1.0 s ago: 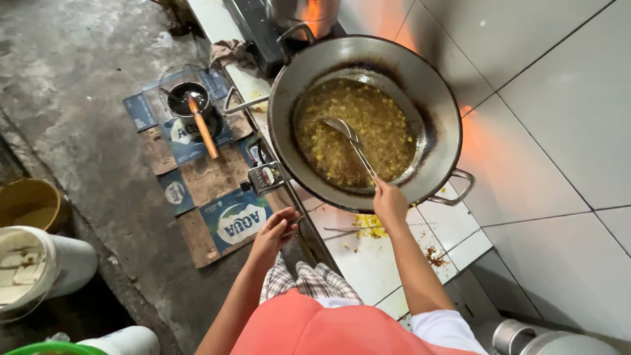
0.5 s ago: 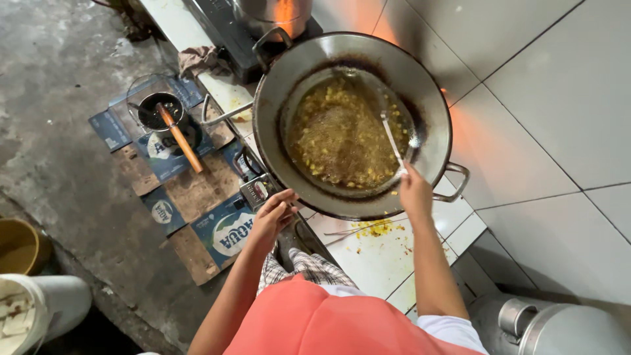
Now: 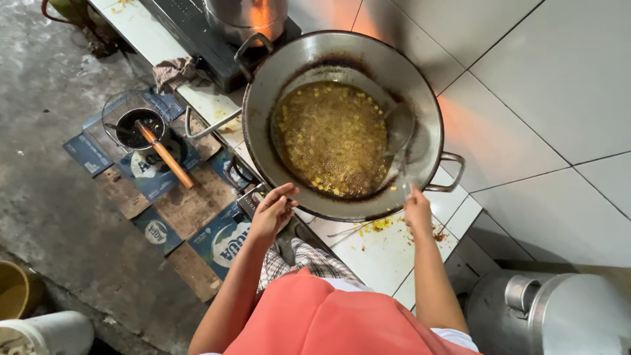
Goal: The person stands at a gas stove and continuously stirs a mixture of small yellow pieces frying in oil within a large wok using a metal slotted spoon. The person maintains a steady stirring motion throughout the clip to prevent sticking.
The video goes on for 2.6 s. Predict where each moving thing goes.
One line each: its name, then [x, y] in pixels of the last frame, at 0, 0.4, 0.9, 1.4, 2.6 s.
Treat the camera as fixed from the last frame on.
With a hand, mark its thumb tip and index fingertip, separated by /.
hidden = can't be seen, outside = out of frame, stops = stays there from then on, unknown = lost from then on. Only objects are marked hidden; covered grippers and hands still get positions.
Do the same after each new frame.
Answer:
metal slotted spoon: [402, 148] [366, 159] [352, 148] [355, 144] [372, 152]
right hand: [410, 197]/[412, 186] [381, 190]/[378, 181] [377, 182]/[370, 174] [371, 186]/[373, 173] [383, 188]/[382, 177]

